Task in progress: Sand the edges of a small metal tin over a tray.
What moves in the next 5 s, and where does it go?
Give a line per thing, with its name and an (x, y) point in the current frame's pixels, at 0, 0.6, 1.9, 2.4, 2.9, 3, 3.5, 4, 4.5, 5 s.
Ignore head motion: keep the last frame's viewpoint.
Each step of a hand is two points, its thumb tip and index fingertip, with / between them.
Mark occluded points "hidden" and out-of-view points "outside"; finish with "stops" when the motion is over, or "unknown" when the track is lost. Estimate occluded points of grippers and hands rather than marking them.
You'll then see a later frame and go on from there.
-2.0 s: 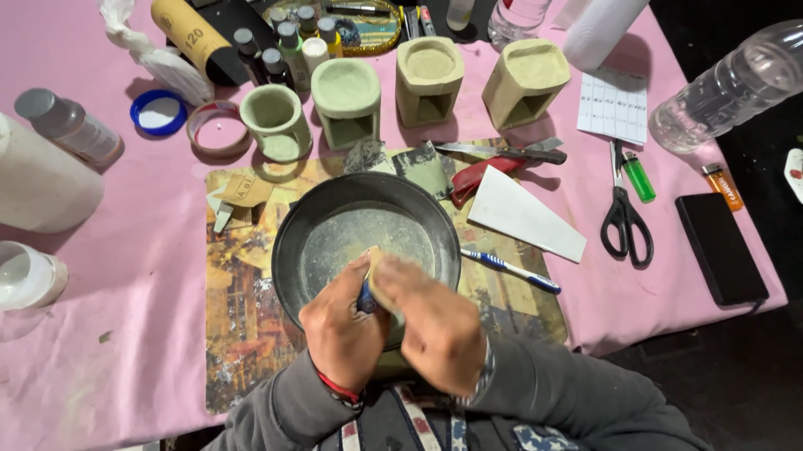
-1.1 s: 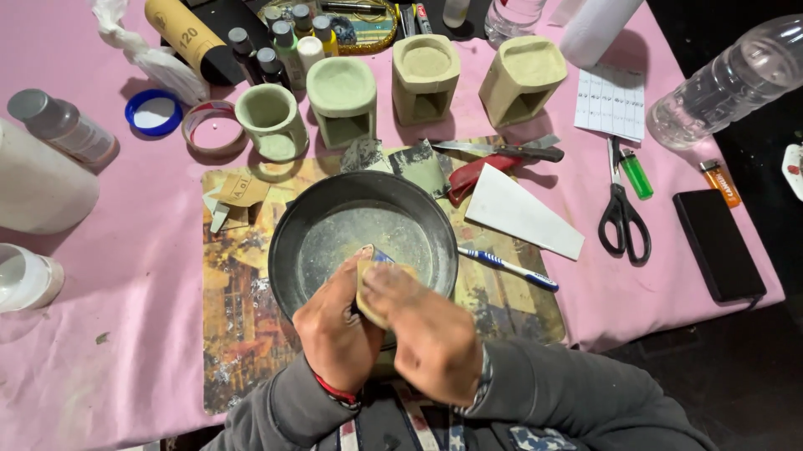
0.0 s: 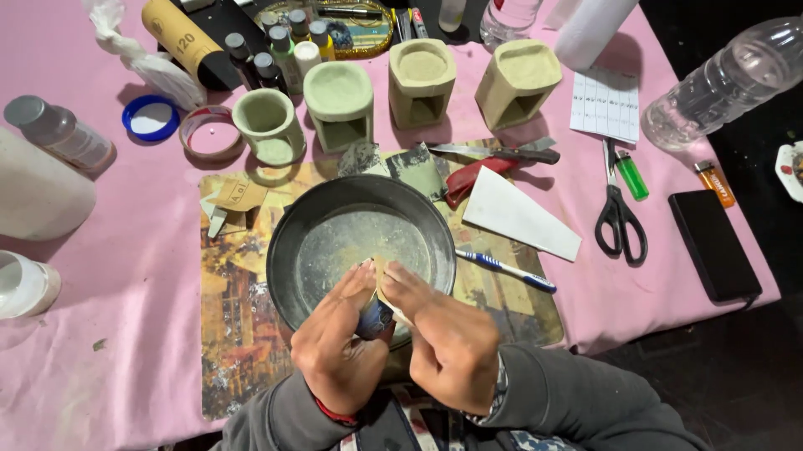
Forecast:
small blue and red metal tin: (373, 314) (366, 298) (364, 299) (369, 292) (372, 299) (367, 306) (375, 303) (365, 290) stops
folded piece of sandpaper: (385, 287) (370, 291) (384, 276) (422, 265) (396, 278) (377, 286) (387, 272) (375, 266) (381, 262) (371, 268)
left hand: (371, 321)/(367, 280) (375, 302)/(368, 268) (378, 291)/(357, 267) (391, 298)/(370, 280) (383, 291)/(367, 252) (380, 303)/(366, 264) (366, 317)/(366, 264) (356, 299)/(356, 257) (359, 294)/(358, 258) (362, 291)/(350, 252)
right hand: (420, 304)/(393, 269) (405, 321)/(373, 288) (418, 304)/(387, 262) (430, 264)/(408, 242) (405, 290)/(392, 261) (420, 309)/(387, 272) (425, 309)/(389, 263) (405, 303)/(379, 259) (407, 305)/(378, 266) (404, 299)/(372, 262)

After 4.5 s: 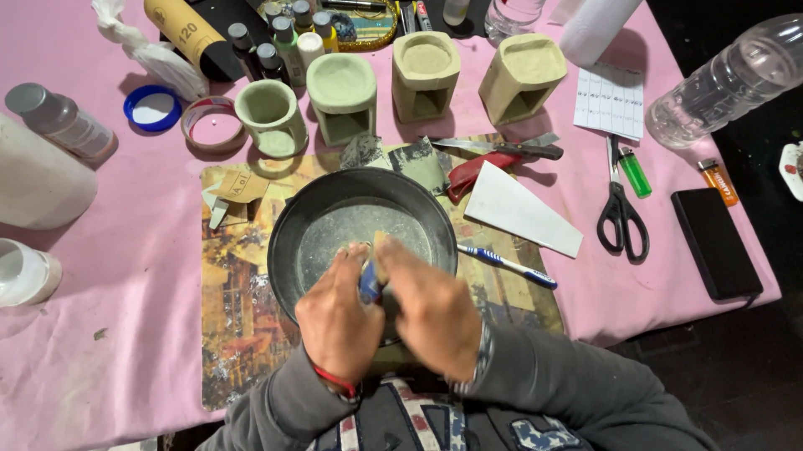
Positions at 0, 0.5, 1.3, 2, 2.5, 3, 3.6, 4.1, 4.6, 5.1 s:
small blue and red metal tin: (369, 283) (363, 285) (373, 294) (373, 292) (367, 293) (373, 285) (370, 291) (367, 274) (378, 267) (373, 267)
folded piece of sandpaper: (381, 257) (372, 262) (382, 262) (426, 260) (385, 274) (394, 253) (390, 264) (454, 236) (389, 234) (387, 251)
left hand: (359, 289)/(359, 253) (362, 286)/(350, 247) (369, 305)/(364, 257) (393, 294)/(379, 264) (393, 288)/(377, 250) (386, 293)/(371, 252) (385, 295)/(372, 258) (384, 290)/(372, 266) (344, 256)/(378, 252) (334, 259)/(369, 255)
right hand: (407, 300)/(379, 260) (404, 293)/(372, 256) (416, 292)/(385, 249) (433, 255)/(413, 238) (426, 302)/(396, 265) (435, 294)/(398, 250) (427, 300)/(393, 261) (465, 231)/(450, 209) (417, 273)/(389, 239) (416, 294)/(374, 273)

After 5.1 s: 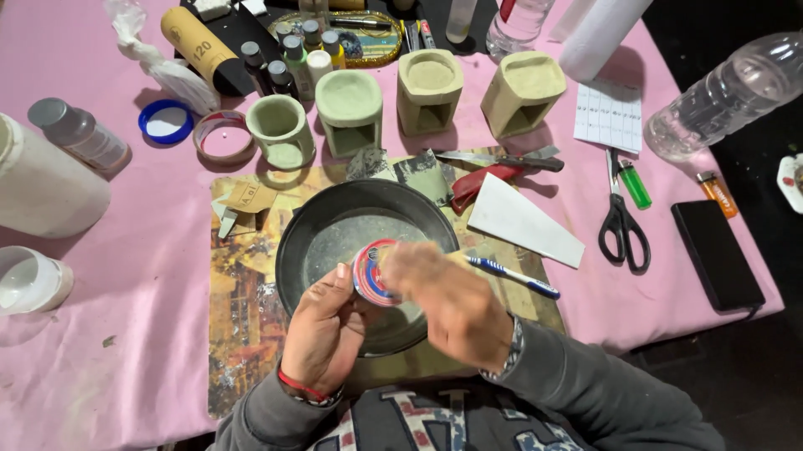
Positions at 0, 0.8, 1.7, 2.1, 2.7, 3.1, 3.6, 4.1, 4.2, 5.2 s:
small blue and red metal tin: (380, 273) (377, 281) (372, 268) (383, 268) (366, 267) (363, 272) (367, 278) (368, 271) (366, 275) (362, 270)
folded piece of sandpaper: (395, 257) (404, 256) (416, 275) (451, 248) (412, 275) (435, 268) (402, 257) (397, 264) (395, 274) (383, 286)
left hand: (342, 264)/(376, 261) (350, 269)/(370, 279) (331, 262)/(351, 272) (337, 255)/(363, 257) (331, 254)/(361, 242) (326, 255)/(361, 242) (337, 250)/(388, 247) (337, 254)/(382, 255) (336, 257)/(386, 253) (329, 254)/(387, 257)
right hand: (423, 299)/(383, 278) (402, 281)/(387, 268) (415, 306)/(409, 294) (453, 229)/(441, 231) (399, 274)/(393, 253) (433, 222)/(431, 231) (386, 280)/(394, 264) (394, 287)/(394, 270) (379, 298)/(376, 266) (387, 310)/(372, 286)

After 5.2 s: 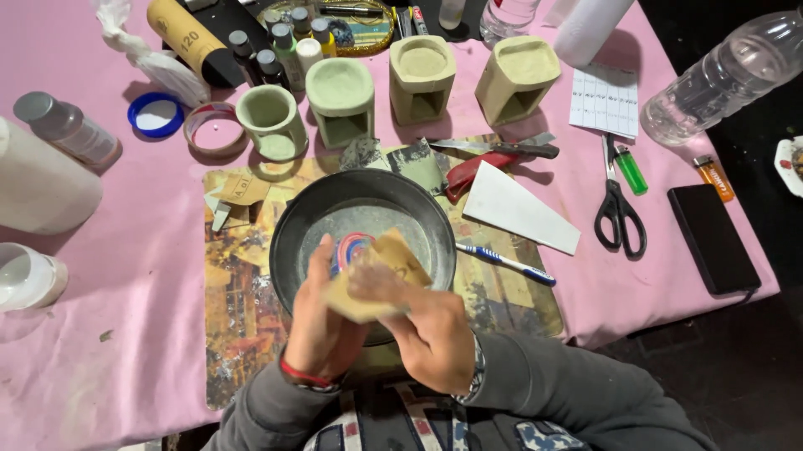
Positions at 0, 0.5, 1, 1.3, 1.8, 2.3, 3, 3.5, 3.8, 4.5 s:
small blue and red metal tin: (356, 261) (359, 277) (353, 269) (363, 278) (351, 273) (355, 283) (349, 264) (356, 284) (353, 284) (343, 261)
folded piece of sandpaper: (376, 276) (375, 246) (383, 246) (386, 242) (377, 263) (370, 244) (366, 270) (368, 251) (367, 258) (364, 278)
left hand: (323, 245)/(381, 248) (329, 244)/(371, 243) (323, 240)/(364, 244) (330, 246)/(370, 243) (326, 244)/(367, 244) (323, 249)/(356, 236) (321, 249)/(365, 244) (325, 254)/(359, 245) stops
right hand: (380, 299)/(365, 276) (388, 279)/(388, 282) (393, 279)/(359, 262) (385, 274)/(363, 257) (380, 285)/(349, 267) (377, 267)/(358, 251) (378, 298)/(341, 273) (390, 278)/(355, 246) (388, 285)/(351, 256) (388, 308)/(344, 277)

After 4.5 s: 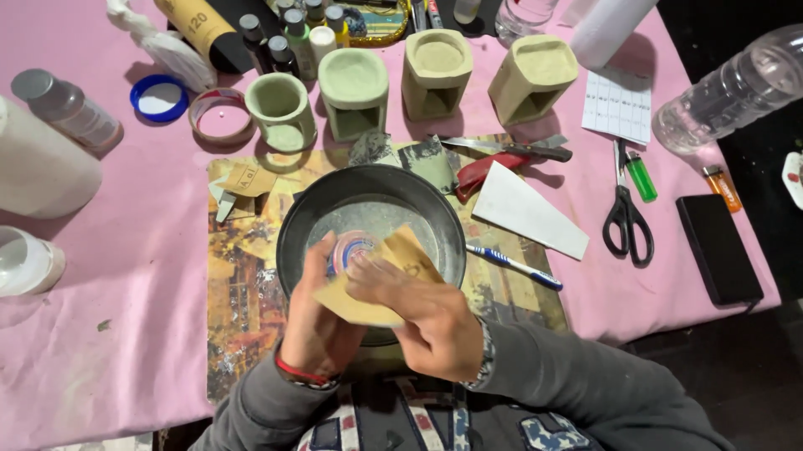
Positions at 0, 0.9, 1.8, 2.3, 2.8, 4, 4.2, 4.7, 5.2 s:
small blue and red metal tin: (355, 259) (349, 264) (356, 262) (362, 272) (369, 269) (366, 285) (369, 281) (378, 269) (382, 271)
folded piece of sandpaper: (379, 278) (436, 232) (394, 271) (449, 220) (443, 231) (393, 273) (397, 271) (440, 235) (401, 283)
left hand: (326, 240)/(371, 247) (310, 235)/(355, 232) (329, 242)/(371, 234) (334, 241)/(379, 238) (395, 279)/(372, 258) (390, 283)/(374, 256) (365, 275)/(385, 255) (396, 280)/(381, 252) (398, 290)/(376, 257)
right hand: (402, 309)/(360, 277) (436, 254)/(417, 229) (415, 299)/(371, 268) (451, 236)/(450, 224) (447, 247)/(440, 238) (442, 294)/(402, 252) (408, 312)/(379, 279) (443, 255)/(423, 229) (429, 304)/(386, 279)

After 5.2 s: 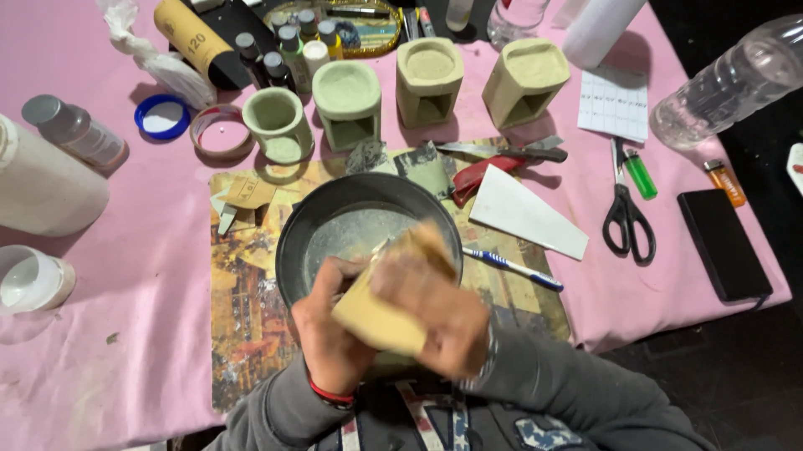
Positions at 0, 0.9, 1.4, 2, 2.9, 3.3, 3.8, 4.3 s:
small blue and red metal tin: (375, 279) (382, 281) (391, 282) (362, 280) (376, 281) (358, 286) (363, 302) (352, 294)
folded piece of sandpaper: (393, 291) (425, 243) (437, 239) (457, 245) (448, 257) (401, 280) (410, 268) (406, 263)
left hand: (391, 297)/(368, 266) (359, 307)/(370, 289) (424, 318)/(355, 230) (396, 299)/(340, 246) (362, 305)/(364, 245) (307, 259)/(369, 251) (332, 251)/(383, 275) (341, 242)/(380, 280)
right hand: (422, 310)/(377, 288) (428, 261)/(413, 248) (437, 257)/(416, 241) (467, 243)/(463, 226) (453, 252)/(442, 236) (425, 288)/(383, 270) (410, 289)/(385, 278) (419, 297)/(390, 288)

